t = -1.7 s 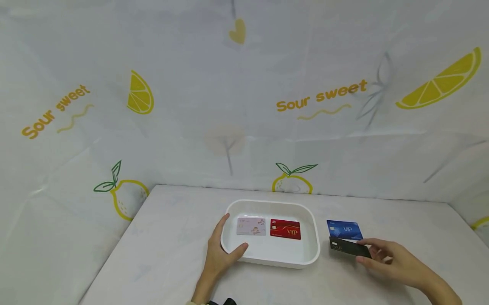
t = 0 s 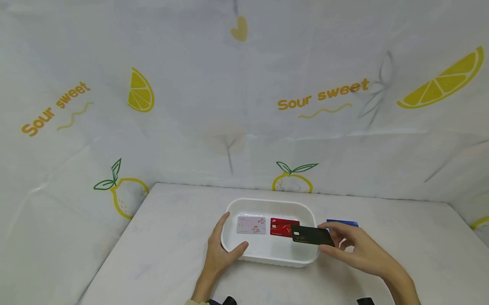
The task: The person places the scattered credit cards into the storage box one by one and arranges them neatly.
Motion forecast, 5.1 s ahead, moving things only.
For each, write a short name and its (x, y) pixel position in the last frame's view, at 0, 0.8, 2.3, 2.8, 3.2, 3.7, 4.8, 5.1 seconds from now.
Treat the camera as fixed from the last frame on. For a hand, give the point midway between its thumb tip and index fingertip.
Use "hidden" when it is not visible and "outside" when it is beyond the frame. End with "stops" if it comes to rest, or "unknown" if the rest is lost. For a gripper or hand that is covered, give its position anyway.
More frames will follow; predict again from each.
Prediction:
black credit card: (313, 236) (278, 233) (253, 240) (252, 241) stops
right hand: (326, 241) (291, 238) (266, 245) (265, 247) stops

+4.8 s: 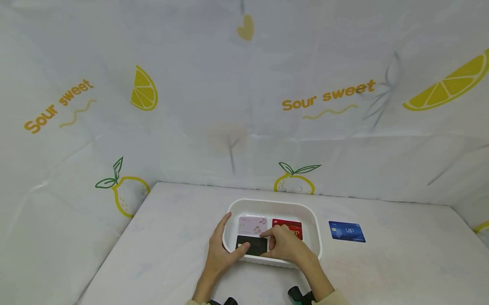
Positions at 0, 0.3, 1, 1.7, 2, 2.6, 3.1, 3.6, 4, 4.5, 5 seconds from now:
right hand: (264, 249) (265, 249) (273, 241) (292, 229) (304, 225) (334, 225) (350, 230) (362, 231) stops

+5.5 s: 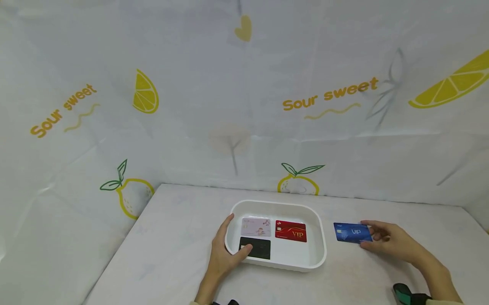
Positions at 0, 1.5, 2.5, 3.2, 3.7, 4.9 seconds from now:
blue VIP card: (353, 233) (348, 234) (320, 234) (297, 241) (287, 243) (287, 248)
right hand: (369, 234) (362, 240) (334, 239) (312, 246) (304, 250) (305, 253)

